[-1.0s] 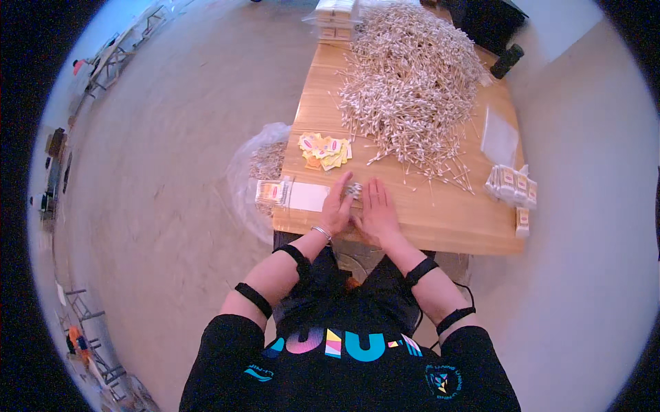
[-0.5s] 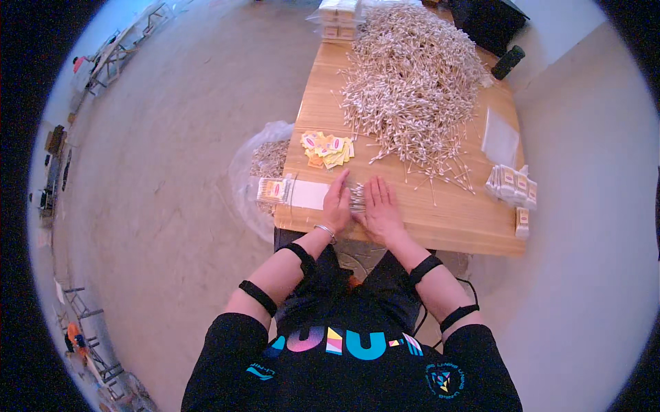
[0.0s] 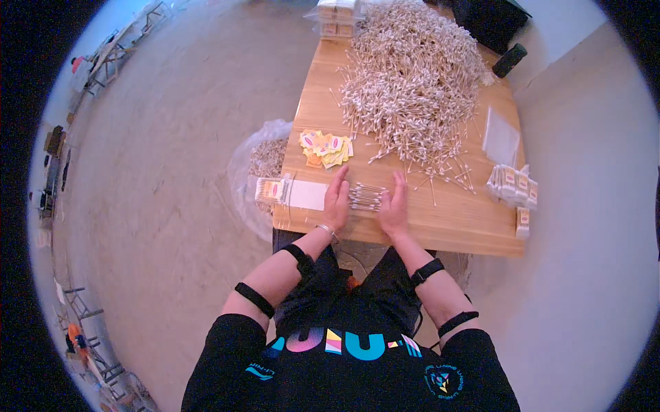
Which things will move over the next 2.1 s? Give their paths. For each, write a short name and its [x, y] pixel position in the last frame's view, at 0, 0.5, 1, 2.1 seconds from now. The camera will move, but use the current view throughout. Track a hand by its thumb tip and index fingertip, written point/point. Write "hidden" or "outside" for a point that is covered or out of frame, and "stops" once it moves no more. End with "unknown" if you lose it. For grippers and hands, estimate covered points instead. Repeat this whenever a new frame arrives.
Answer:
right hand: [385, 193]/[395, 173] [381, 186]/[389, 169] [363, 208]/[377, 175] [377, 190]/[376, 179]

